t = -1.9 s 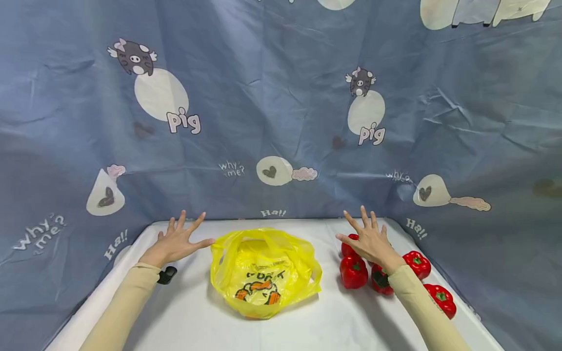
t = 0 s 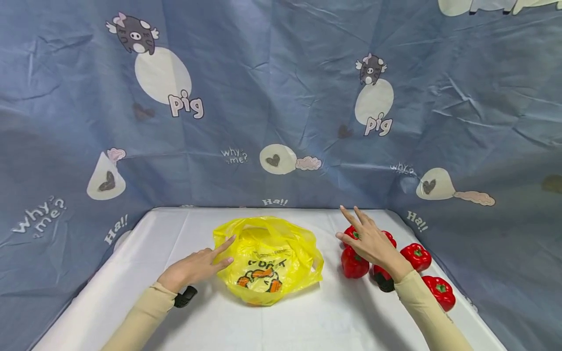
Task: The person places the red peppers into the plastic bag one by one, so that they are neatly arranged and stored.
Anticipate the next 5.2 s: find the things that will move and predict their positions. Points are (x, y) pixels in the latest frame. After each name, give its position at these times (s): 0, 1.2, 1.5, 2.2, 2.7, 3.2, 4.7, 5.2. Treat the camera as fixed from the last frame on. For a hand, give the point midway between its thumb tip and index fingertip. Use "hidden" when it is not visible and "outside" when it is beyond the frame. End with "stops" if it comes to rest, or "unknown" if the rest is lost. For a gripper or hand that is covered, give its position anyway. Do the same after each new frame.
red bell pepper: (355, 263) (355, 263) (355, 263) (355, 263) (352, 258) (352, 258) (342, 235) (332, 231)
left hand: (227, 249) (228, 261) (232, 254) (228, 256) stops
right hand: (334, 222) (351, 234) (353, 249) (351, 255) (349, 256) (346, 258) (337, 238) (327, 234)

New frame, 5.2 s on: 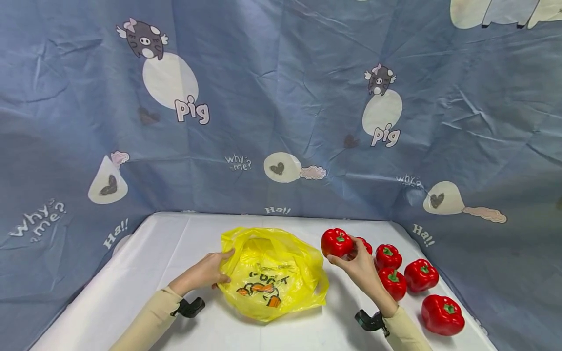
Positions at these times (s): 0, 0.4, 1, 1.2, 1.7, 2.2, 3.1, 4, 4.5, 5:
red bell pepper: (336, 244) (322, 238) (292, 233) (283, 233) (268, 236) (261, 241) (255, 251) stops
right hand: (331, 247) (317, 241) (287, 235) (279, 235) (264, 237) (257, 242) (251, 252) (254, 256) (257, 258) (257, 267)

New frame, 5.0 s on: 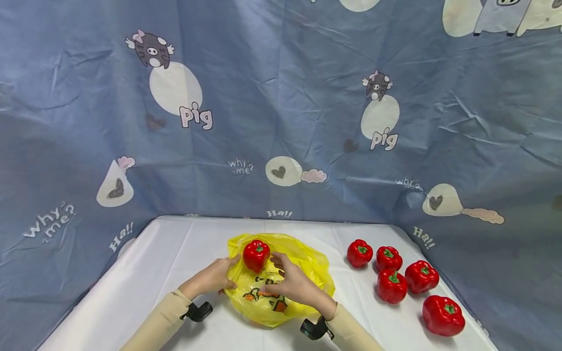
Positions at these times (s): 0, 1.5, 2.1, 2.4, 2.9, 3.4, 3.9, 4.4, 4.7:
right hand: (260, 268) (335, 256) (356, 243) (361, 242) (362, 243) (361, 246) (358, 245) stops

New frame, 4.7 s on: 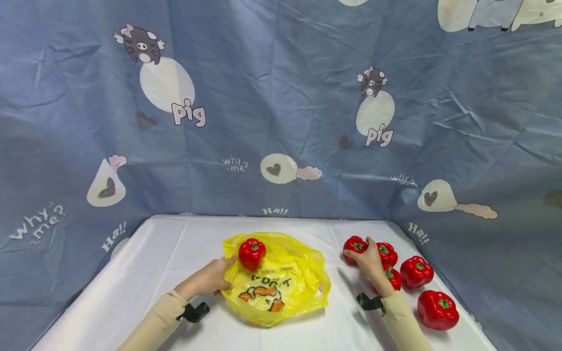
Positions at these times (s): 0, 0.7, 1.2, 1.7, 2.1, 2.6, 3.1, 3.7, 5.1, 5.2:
red bell pepper: (355, 250) (354, 249) (354, 249) (354, 250) (353, 250) (352, 246) (347, 242) (334, 240) (281, 258) (278, 260)
right hand: (352, 244) (353, 247) (353, 248) (351, 249) (349, 249) (348, 244) (343, 241) (330, 239) (274, 256) (271, 258)

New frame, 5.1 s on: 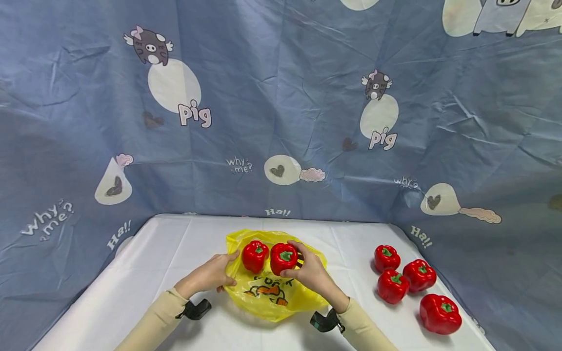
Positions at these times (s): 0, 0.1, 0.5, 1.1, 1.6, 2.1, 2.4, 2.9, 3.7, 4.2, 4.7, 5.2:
red bell pepper: (284, 258) (281, 261) (272, 266) (262, 279) (255, 283) (251, 283) (247, 281) stops
right hand: (277, 257) (274, 259) (266, 264) (254, 278) (249, 283) (248, 284) (245, 286) (244, 281) (258, 281) (263, 285) (275, 296) (293, 300)

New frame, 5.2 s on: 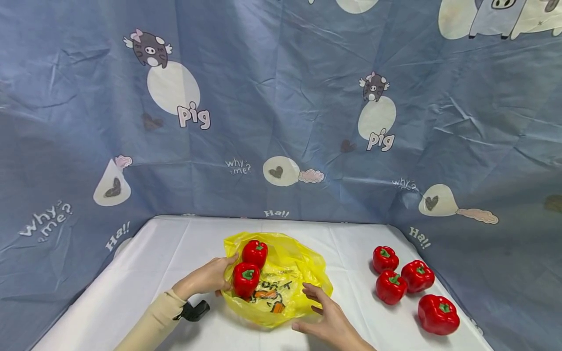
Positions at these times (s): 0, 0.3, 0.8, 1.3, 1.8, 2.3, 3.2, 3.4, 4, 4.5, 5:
right hand: (292, 301) (303, 298) (327, 287) (353, 280) (381, 279) (396, 274) (392, 275) (390, 277) (390, 284) stops

